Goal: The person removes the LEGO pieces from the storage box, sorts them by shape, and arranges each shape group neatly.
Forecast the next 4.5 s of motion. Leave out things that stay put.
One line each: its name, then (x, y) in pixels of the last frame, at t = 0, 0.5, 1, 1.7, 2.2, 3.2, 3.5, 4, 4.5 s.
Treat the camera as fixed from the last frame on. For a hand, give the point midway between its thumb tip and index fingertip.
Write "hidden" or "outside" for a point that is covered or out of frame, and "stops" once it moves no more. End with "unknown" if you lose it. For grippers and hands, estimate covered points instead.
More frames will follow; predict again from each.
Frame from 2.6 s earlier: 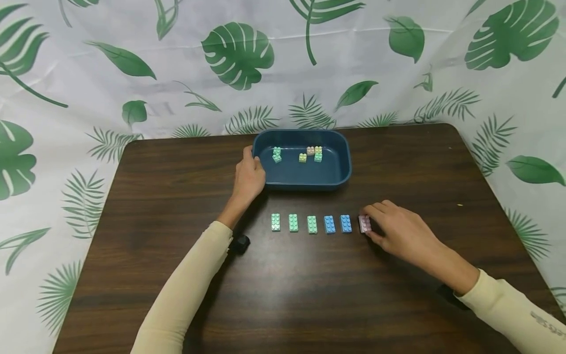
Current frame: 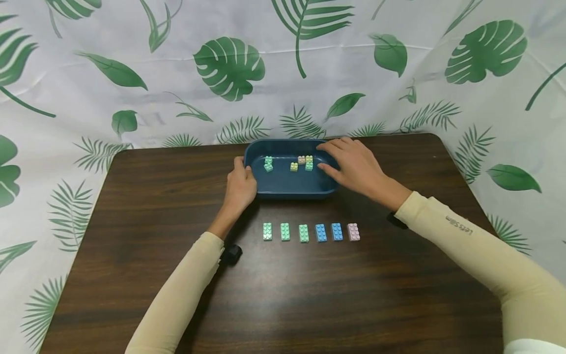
small square green LEGO brick: (309, 166) (309, 166) (308, 165) (294, 171) (266, 220) (266, 254) stops
right hand: (321, 158) (309, 164) (307, 167) (293, 173) (266, 223) (266, 257) (267, 259) (261, 251) (288, 190)

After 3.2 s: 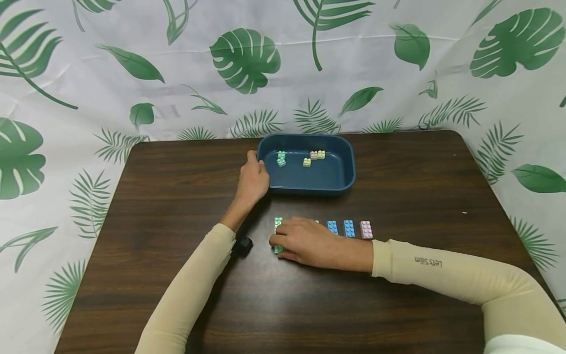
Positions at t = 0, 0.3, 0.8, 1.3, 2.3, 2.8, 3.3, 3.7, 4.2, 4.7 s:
small square yellow LEGO brick: (321, 154) (321, 154) (321, 154) (321, 154) (321, 155) (321, 157) (312, 185) (304, 219) (298, 247) (297, 251)
right hand: (277, 252) (279, 255) (273, 246) (301, 185) (322, 156) (322, 158) (316, 184) (307, 219) (298, 247) (298, 251)

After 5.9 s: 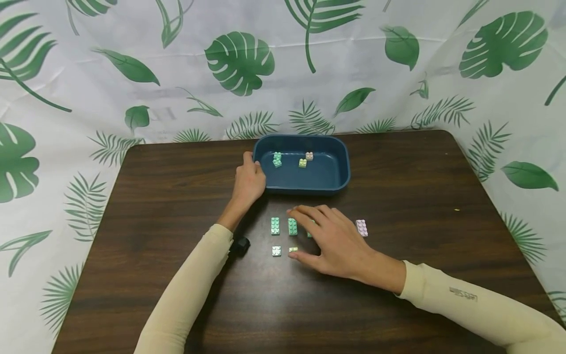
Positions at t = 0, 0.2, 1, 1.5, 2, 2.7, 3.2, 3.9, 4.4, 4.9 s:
small square yellow LEGO brick: (302, 163) (302, 163) (302, 163) (302, 163) (301, 163) (299, 162) (302, 170) (303, 217) (312, 242) (313, 251)
right hand: (291, 232) (297, 217) (306, 155) (304, 159) (303, 163) (302, 163) (306, 171) (308, 218) (315, 243) (317, 252)

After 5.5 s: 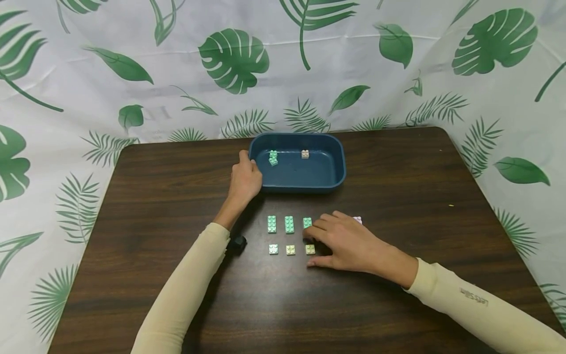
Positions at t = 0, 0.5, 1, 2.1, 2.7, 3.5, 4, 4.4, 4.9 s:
small square pale pink LEGO brick: (305, 154) (305, 154) (305, 154) (303, 154) (305, 155) (311, 161) (321, 180) (330, 214) (330, 244)
right hand: (308, 249) (309, 211) (311, 168) (307, 154) (308, 155) (316, 161) (325, 181) (334, 215) (334, 243)

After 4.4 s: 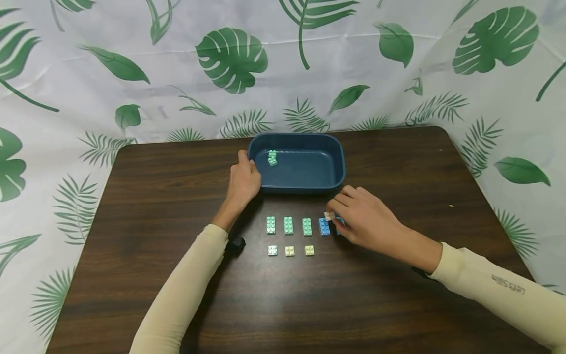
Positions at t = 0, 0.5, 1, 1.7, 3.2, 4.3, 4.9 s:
small square pale pink LEGO brick: (329, 215) (329, 245) stops
right hand: (333, 216) (333, 244) (332, 249) (325, 248) (279, 160) stops

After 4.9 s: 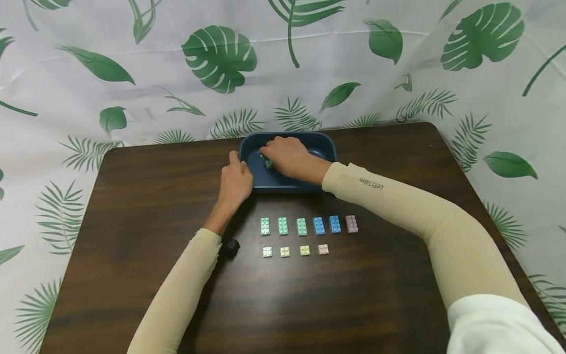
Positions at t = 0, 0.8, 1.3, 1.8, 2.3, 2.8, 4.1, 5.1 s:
small square green LEGO brick: (268, 163) (308, 178) (339, 227) (341, 245) (338, 246) stops
right hand: (270, 161) (314, 182) (347, 228) (347, 247) (347, 243) (344, 187) (271, 144) (267, 155)

